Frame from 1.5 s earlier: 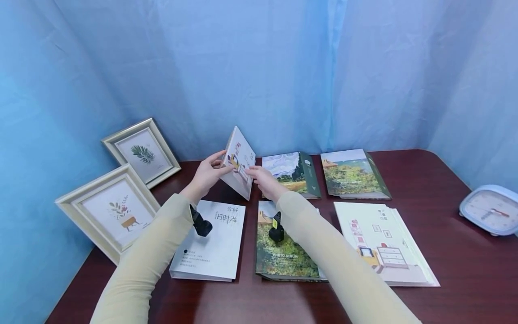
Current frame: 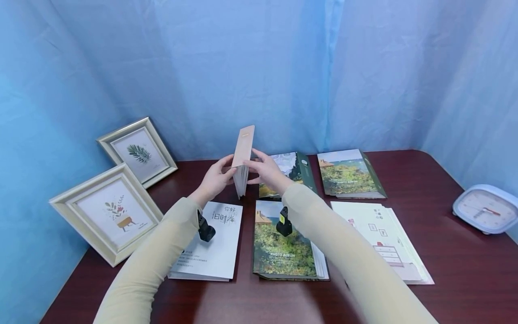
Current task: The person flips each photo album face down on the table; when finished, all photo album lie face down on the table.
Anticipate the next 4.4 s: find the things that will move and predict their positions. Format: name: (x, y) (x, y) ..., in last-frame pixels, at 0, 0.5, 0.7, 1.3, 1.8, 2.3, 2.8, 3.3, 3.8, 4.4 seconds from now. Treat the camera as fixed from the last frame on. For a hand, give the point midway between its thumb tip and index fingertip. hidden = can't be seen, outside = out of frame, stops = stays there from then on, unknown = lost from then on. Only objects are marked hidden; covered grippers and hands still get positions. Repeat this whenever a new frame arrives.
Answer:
white photo album with room illustration and beige spine: (243, 160) (239, 162) (237, 163) (233, 167) (230, 172) stops
left hand: (241, 161) (239, 163) (238, 165) (242, 175) (245, 180) (244, 181) (244, 186) (242, 185) (242, 187) (253, 194)
right hand: (252, 154) (251, 159) (250, 163) (253, 175) (254, 184) (254, 183) (254, 182) (255, 179) (267, 184) (290, 200)

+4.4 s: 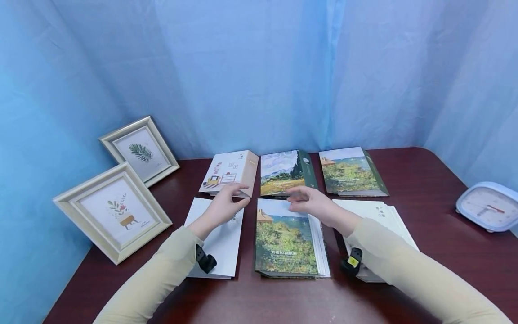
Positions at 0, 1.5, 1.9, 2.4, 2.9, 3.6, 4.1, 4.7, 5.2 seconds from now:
green photo album with coastal painting cover: (290, 238) (290, 238) (290, 236) (289, 237) (287, 236) (277, 233) (271, 230) (266, 227) (271, 224)
left hand: (255, 192) (276, 221) (276, 220) (276, 221) (274, 222) (269, 214) (264, 209) (260, 202) (266, 197)
right hand: (292, 198) (303, 230) unknown

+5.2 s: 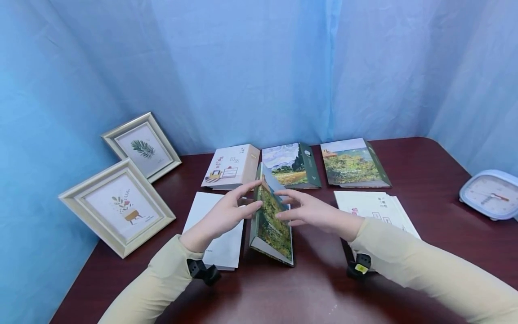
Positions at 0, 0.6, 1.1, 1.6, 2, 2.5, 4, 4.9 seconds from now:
green photo album with coastal painting cover: (271, 216) (278, 213) (281, 213) (287, 214) (296, 213) (303, 213) (291, 228) (294, 228)
left hand: (267, 191) (276, 195) (283, 195) (288, 200) (291, 205) (295, 211) (306, 237) (308, 239)
right hand: (279, 202) (289, 198) (293, 195) (300, 195) (309, 195) (315, 196) (317, 221) (320, 220)

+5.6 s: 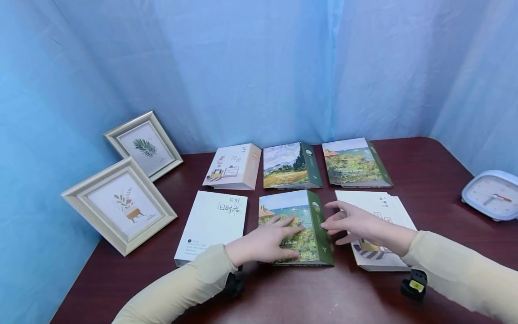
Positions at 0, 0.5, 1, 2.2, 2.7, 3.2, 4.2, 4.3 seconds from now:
white photo album with room illustration and beige spine: (384, 230) (384, 230) (384, 230) (384, 230) (383, 231) (384, 230) (374, 225) (373, 225)
left hand: (306, 239) (311, 229) (321, 213) (348, 212) (356, 216) (364, 219) (359, 219) (359, 218)
right hand: (326, 214) (339, 212) (364, 209) (398, 214) (399, 215) (396, 217) (389, 214) (388, 214)

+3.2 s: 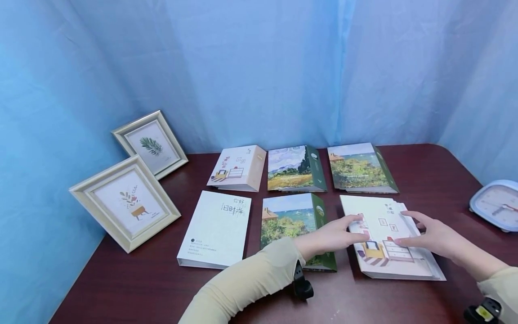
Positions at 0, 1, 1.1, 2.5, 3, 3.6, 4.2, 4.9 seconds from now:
white photo album with room illustration and beige spine: (388, 237) (378, 231) (378, 231) (353, 222) (355, 216) (363, 216) (378, 219) (385, 219)
left hand: (369, 224) (364, 224) (364, 223) (347, 206) (358, 206) (362, 212) (371, 214) (381, 221)
right hand: (402, 224) (394, 220) (393, 220) (361, 218) (367, 201) (378, 201) (391, 200) (401, 201)

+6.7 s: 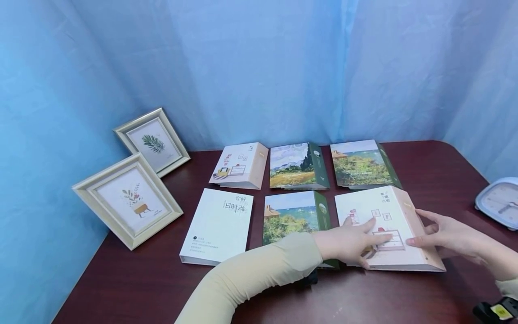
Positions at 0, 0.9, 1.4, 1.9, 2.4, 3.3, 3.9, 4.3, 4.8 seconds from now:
left hand: (387, 251) (388, 255) (387, 257) (386, 256) (379, 238) (310, 203) (258, 198) (220, 199) (206, 212)

